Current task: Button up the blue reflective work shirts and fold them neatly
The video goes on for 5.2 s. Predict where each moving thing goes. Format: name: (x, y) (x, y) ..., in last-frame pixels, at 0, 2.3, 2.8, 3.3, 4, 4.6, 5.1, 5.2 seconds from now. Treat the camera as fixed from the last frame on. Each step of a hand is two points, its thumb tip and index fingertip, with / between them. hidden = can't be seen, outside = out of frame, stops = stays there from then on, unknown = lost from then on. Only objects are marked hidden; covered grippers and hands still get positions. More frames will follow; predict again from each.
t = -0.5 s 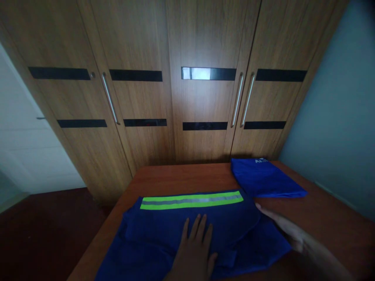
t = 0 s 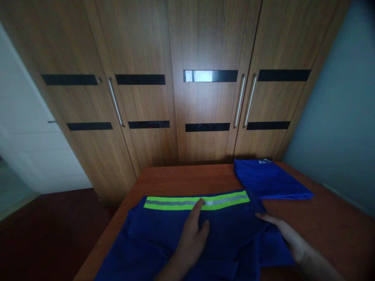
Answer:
blue reflective work shirt: (196, 238) (170, 234) (180, 231) (180, 231) (185, 230) (189, 233) (208, 234) (209, 235)
right hand: (257, 213)/(246, 211) (181, 237)/(177, 214) (200, 260)/(195, 230) (198, 221)/(195, 204) (192, 227)/(194, 205) (205, 254)/(201, 227) (232, 246)/(226, 220) (234, 246)/(228, 219)

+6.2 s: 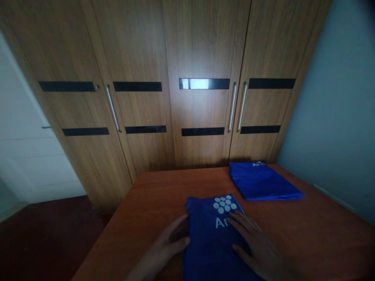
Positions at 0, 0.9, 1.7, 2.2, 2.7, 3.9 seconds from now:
blue reflective work shirt: (214, 239) (221, 230) (261, 171) (262, 177) stops
right hand: (236, 245)/(229, 221) (248, 226)/(243, 209) (283, 169)/(283, 161) (261, 183)/(256, 176) (197, 196)/(195, 183) (201, 204)/(193, 190)

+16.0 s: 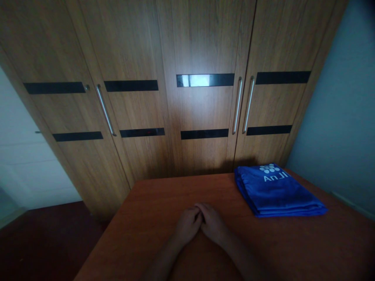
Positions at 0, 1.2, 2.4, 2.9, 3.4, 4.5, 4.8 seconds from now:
blue reflective work shirt: (276, 188) (276, 188) (276, 188) (276, 188) (276, 188) (276, 189) (262, 190)
folded blue work shirt: (285, 213) (285, 213) (285, 213) (285, 213) (285, 213) (285, 214) (270, 216)
right hand: (205, 222)/(194, 206) (204, 222)/(194, 206) (204, 221)/(193, 206) (204, 221)/(193, 206) (205, 222)/(193, 206) (291, 181)/(296, 182) unknown

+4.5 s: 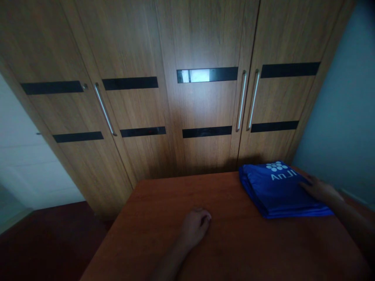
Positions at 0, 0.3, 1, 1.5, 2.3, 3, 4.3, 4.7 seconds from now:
blue reflective work shirt: (283, 187) (268, 189) (235, 193) (210, 205) (206, 210) (208, 208) (212, 211) (209, 210)
folded blue work shirt: (293, 214) (278, 216) (240, 221) (211, 241) (195, 253) stops
left hand: (207, 219)/(213, 221) (208, 216)/(212, 218) (191, 203)/(191, 198) (178, 198)/(180, 196) (179, 197)/(178, 191) (179, 198)/(178, 191) (194, 202)/(195, 200) (195, 199)/(206, 201)

